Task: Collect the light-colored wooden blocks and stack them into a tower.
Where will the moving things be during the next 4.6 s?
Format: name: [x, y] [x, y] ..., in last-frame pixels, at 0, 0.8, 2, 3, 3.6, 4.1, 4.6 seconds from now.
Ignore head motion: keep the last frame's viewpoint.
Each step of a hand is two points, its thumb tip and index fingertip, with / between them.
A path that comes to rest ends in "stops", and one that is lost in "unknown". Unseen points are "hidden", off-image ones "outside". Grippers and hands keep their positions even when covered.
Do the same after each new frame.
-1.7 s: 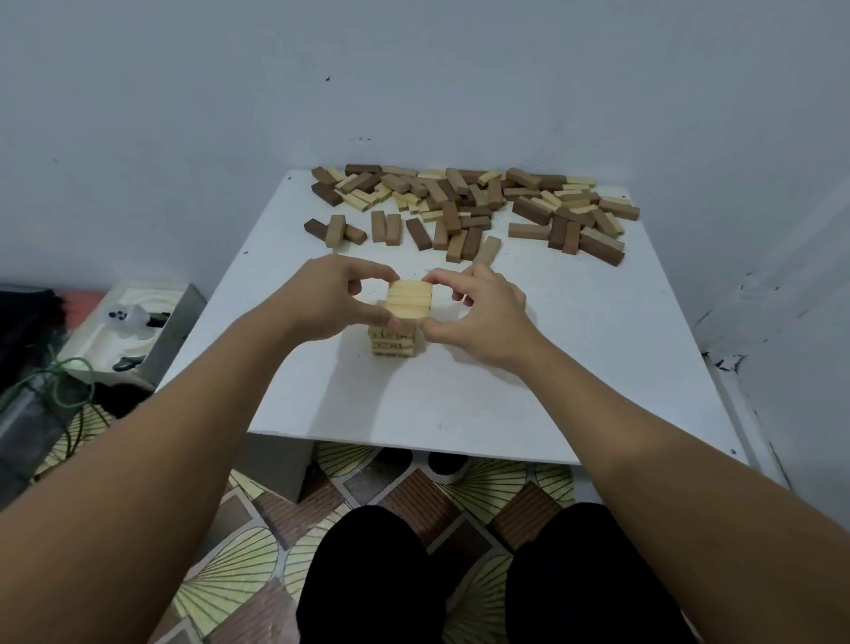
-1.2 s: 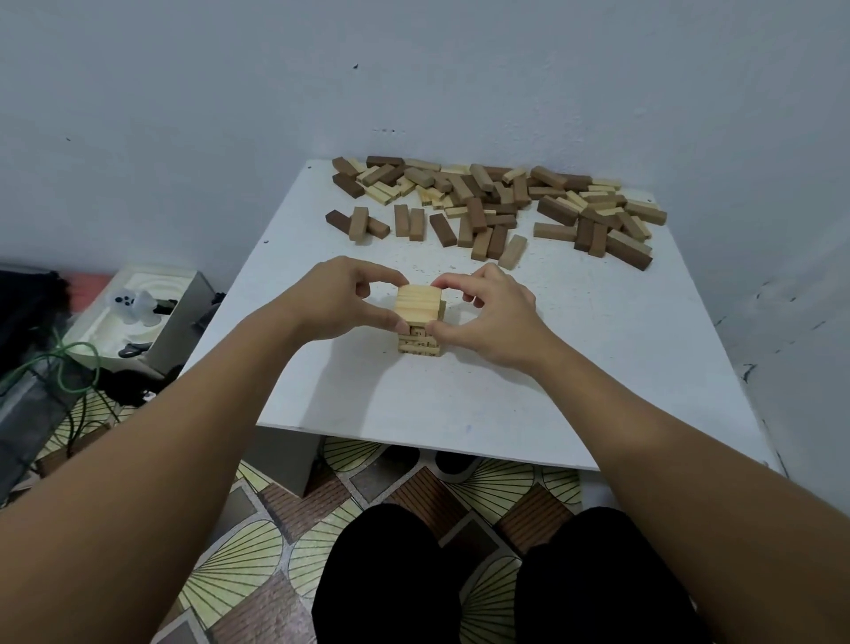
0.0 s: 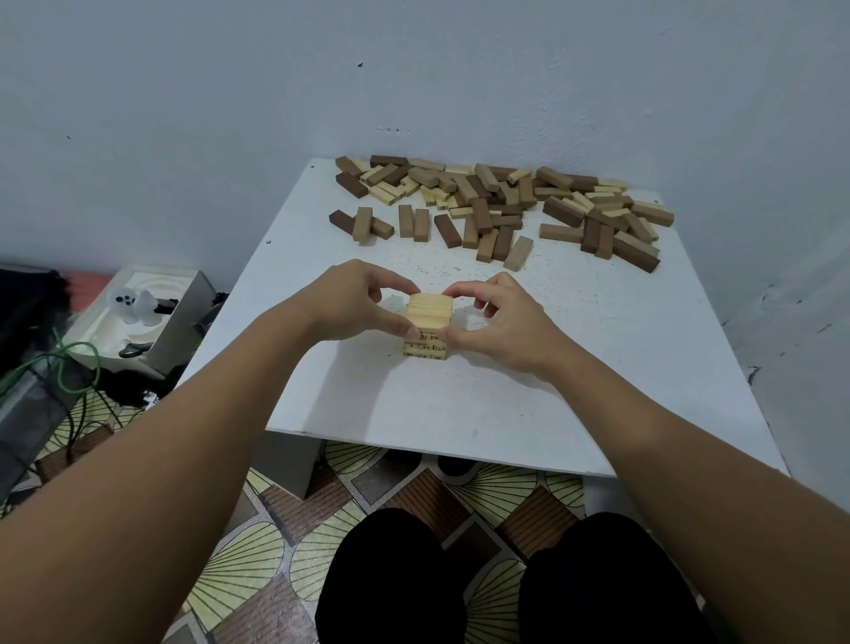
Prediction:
light wooden block: hidden hidden hidden hidden hidden [416, 193] [392, 189]
left hand: [420, 324]/[422, 283] [417, 330]/[417, 285] [415, 330]/[413, 286] [392, 207]/[387, 195] [400, 205]/[390, 211] [393, 204]/[386, 196] [397, 202]/[383, 203]
right hand: [437, 329]/[439, 295] [441, 332]/[441, 294] [442, 331]/[448, 286] [442, 215]/[431, 206] [440, 201]/[440, 198] [424, 194]/[424, 183] [394, 192]/[403, 198]

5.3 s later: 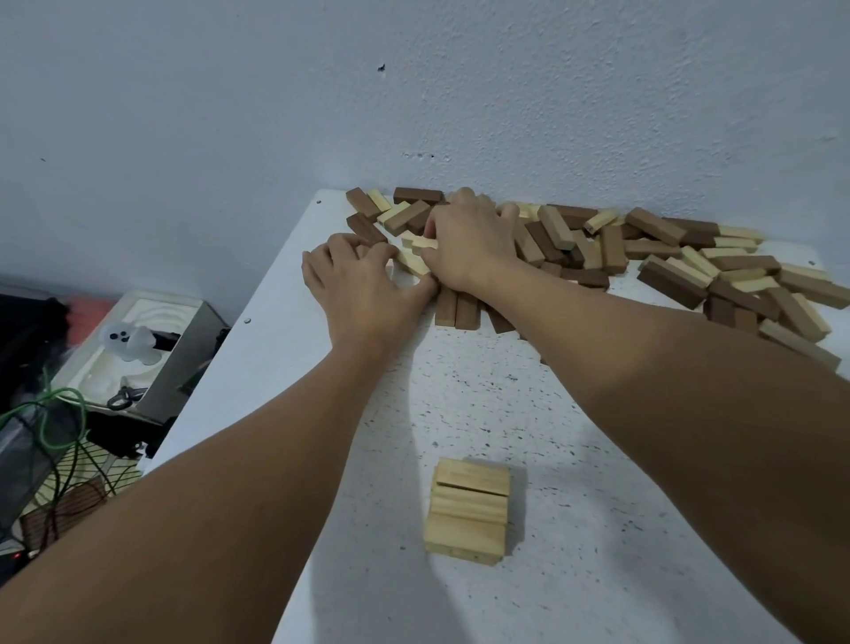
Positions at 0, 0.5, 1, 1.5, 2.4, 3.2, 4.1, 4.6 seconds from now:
light wooden block: [413, 263] [433, 255] [638, 365] [681, 571] [677, 546] [675, 537] [687, 585] [682, 582]
light wooden block: hidden hidden hidden [698, 541] [697, 544] [700, 541] [687, 562] [685, 564]
light wooden block: [422, 244] [483, 240] [653, 412] [731, 565] [733, 564] [727, 549] [692, 549] [692, 549]
left hand: [429, 271]/[398, 259] [446, 274]/[421, 239] [655, 395]/[629, 334] [707, 610]/[672, 532] [681, 582]/[659, 531] [760, 608]/[638, 488] [669, 606]/[637, 487] [668, 600]/[619, 516]
right hand: [424, 242]/[430, 236] [488, 235]/[494, 233] [664, 398]/[652, 404] [730, 543]/[709, 528] [726, 534]/[735, 543] [742, 524]/[728, 497] [767, 581]/[743, 509] [739, 629]/[720, 511]

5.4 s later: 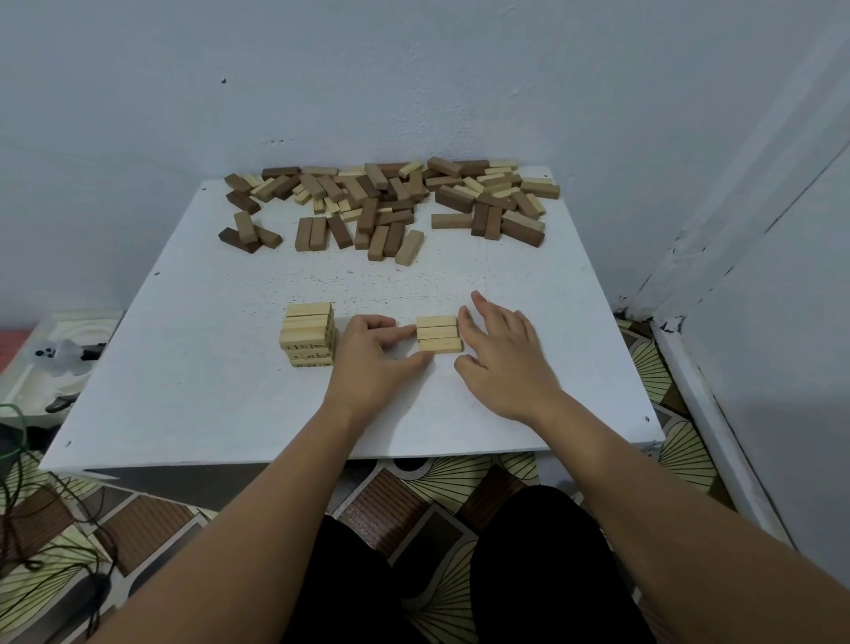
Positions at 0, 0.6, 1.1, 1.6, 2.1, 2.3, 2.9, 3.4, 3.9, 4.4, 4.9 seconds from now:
light wooden block: [440, 345] [440, 346] [441, 346] [439, 346] [438, 345] [439, 344] [439, 346] [424, 322] [323, 302] [296, 303] [325, 298]
light wooden block: [438, 333] [439, 333] [438, 332] [438, 332] [438, 332] [438, 332] [437, 334] [422, 309] [321, 288] [294, 290] [325, 286]
light wooden block: [437, 321] [437, 321] [437, 321] [437, 321] [437, 321] [437, 321] [437, 322] [422, 297] [321, 276] [293, 277] [330, 272]
left hand: [429, 348]/[411, 321] [425, 349]/[412, 331] [423, 350]/[413, 336] [424, 351]/[414, 336] [424, 350]/[413, 334] [430, 353]/[402, 310] [429, 359]/[426, 319] [414, 329]/[413, 282] [315, 312]/[314, 262] [283, 311]/[284, 264] [311, 303]/[318, 250]
right hand: [463, 350]/[461, 308] [465, 348]/[465, 310] [471, 341]/[467, 344] [469, 342]/[464, 342] [469, 339]/[464, 338] [458, 342]/[466, 306] [451, 350]/[447, 309] [435, 331]/[430, 287] [336, 309]/[330, 262] [305, 311]/[303, 267] [331, 313]/[345, 264]

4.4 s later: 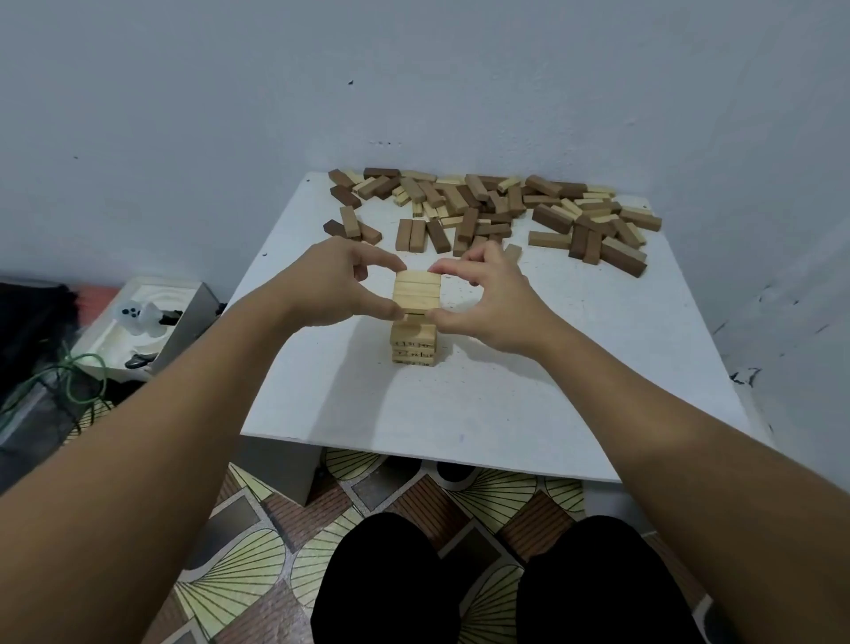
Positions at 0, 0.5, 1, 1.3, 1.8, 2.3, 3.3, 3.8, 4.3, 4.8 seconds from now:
light wooden block: [416, 303] [444, 302] [520, 335] [511, 335] [510, 333] [513, 332] [512, 329] [516, 330] [519, 328] [463, 284]
light wooden block: [417, 289] [448, 290] [529, 329] [523, 331] [524, 333] [526, 331] [525, 330] [529, 331] [531, 330] [477, 287]
light wooden block: [418, 277] [454, 278] [538, 323] [535, 326] [538, 331] [540, 331] [538, 331] [542, 332] [544, 331] [493, 288]
left hand: [407, 309]/[408, 263] [434, 305]/[444, 254] [495, 346]/[495, 349] [519, 354]/[503, 329] [511, 344]/[506, 337] [513, 345]/[509, 333] [525, 351]/[508, 309] [527, 356]/[517, 314] [531, 350]/[530, 310] [478, 307]/[482, 254]
right hand: [425, 312]/[425, 269] [450, 317]/[464, 271] [521, 344]/[548, 319] [540, 332]/[543, 330] [531, 343]/[542, 314] [531, 345]/[541, 308] [528, 346]/[540, 312] [534, 348]/[539, 308] [534, 343]/[536, 308] [478, 302]/[484, 262]

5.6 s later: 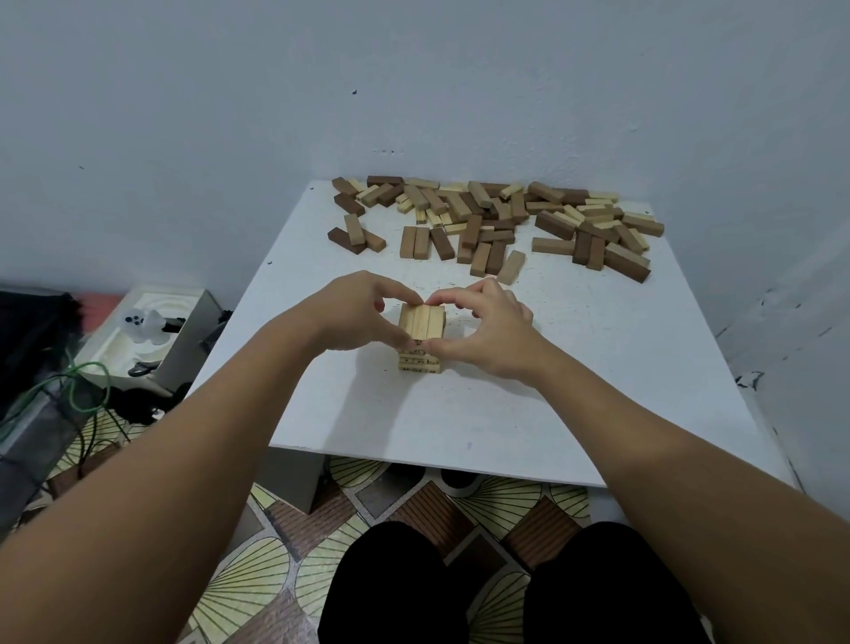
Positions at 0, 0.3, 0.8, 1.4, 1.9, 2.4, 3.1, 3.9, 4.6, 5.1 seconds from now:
left hand: [419, 341]/[426, 292] [419, 346]/[425, 294] [398, 361]/[390, 335] [399, 348]/[395, 340] [402, 349]/[398, 341] [412, 344]/[410, 294] [410, 344]/[417, 306] [412, 343]/[415, 304] [411, 350]/[409, 295] [474, 261]/[471, 256]
right hand: [423, 339]/[426, 297] [425, 341]/[429, 300] [432, 363]/[454, 298] [435, 355]/[451, 300] [433, 353]/[446, 303] [431, 347]/[441, 296] [429, 347]/[439, 303] [432, 348]/[439, 302] [431, 350]/[444, 297] [535, 292]/[538, 270]

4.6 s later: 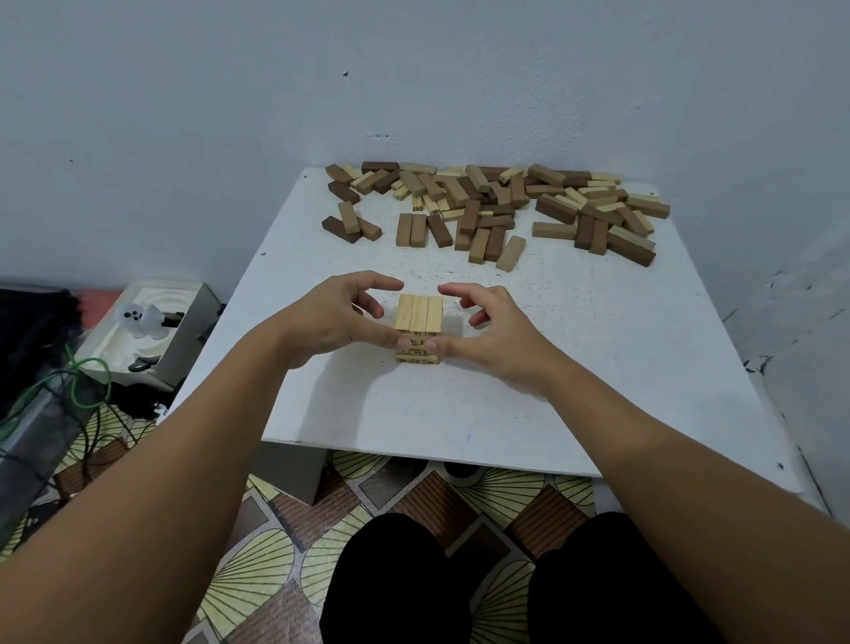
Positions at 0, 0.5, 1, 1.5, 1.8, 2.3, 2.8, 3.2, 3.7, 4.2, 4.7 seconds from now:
dark brown wooden block: [630, 251] [630, 251] [630, 251] [602, 259] [575, 272] stops
tan wooden block: [632, 239] [632, 239] [632, 239] [609, 240] [595, 246] [593, 253] [593, 253] [593, 253] [593, 253] [593, 253] hidden
reddish-brown wooden block: [599, 236] [599, 236] [599, 236] [582, 231] [575, 235] [563, 239] [563, 239] [563, 239] [563, 239] [563, 239] hidden
pair of light wooden blocks: hidden [573, 199] [573, 199] [573, 199] [573, 199] [580, 197] [580, 197] [578, 199] [575, 204] [580, 183] [608, 240]
light wooden block: hidden [611, 206] [611, 206] [611, 206] [611, 206] [602, 210] [591, 219] [591, 218] [594, 216] [602, 208] [630, 256]
left hand: [407, 341]/[405, 284] [471, 248]/[468, 242] [600, 245]/[600, 230] [590, 244]/[582, 242] [585, 209]/[575, 205] [572, 203]/[571, 205] [575, 211]/[576, 206] [579, 187]/[586, 182] [571, 200]/[571, 189] [577, 181]/[570, 174] [593, 246]/[591, 243]
right hand: [427, 341]/[440, 285] [535, 279]/[538, 255] [632, 256]/[639, 231] [604, 256]/[602, 239] [602, 235]/[599, 225] [623, 207]/[608, 215] [613, 205]/[602, 208] [608, 211]/[598, 209] [612, 211]/[603, 214] [622, 202]/[611, 205] [652, 256]/[641, 253]

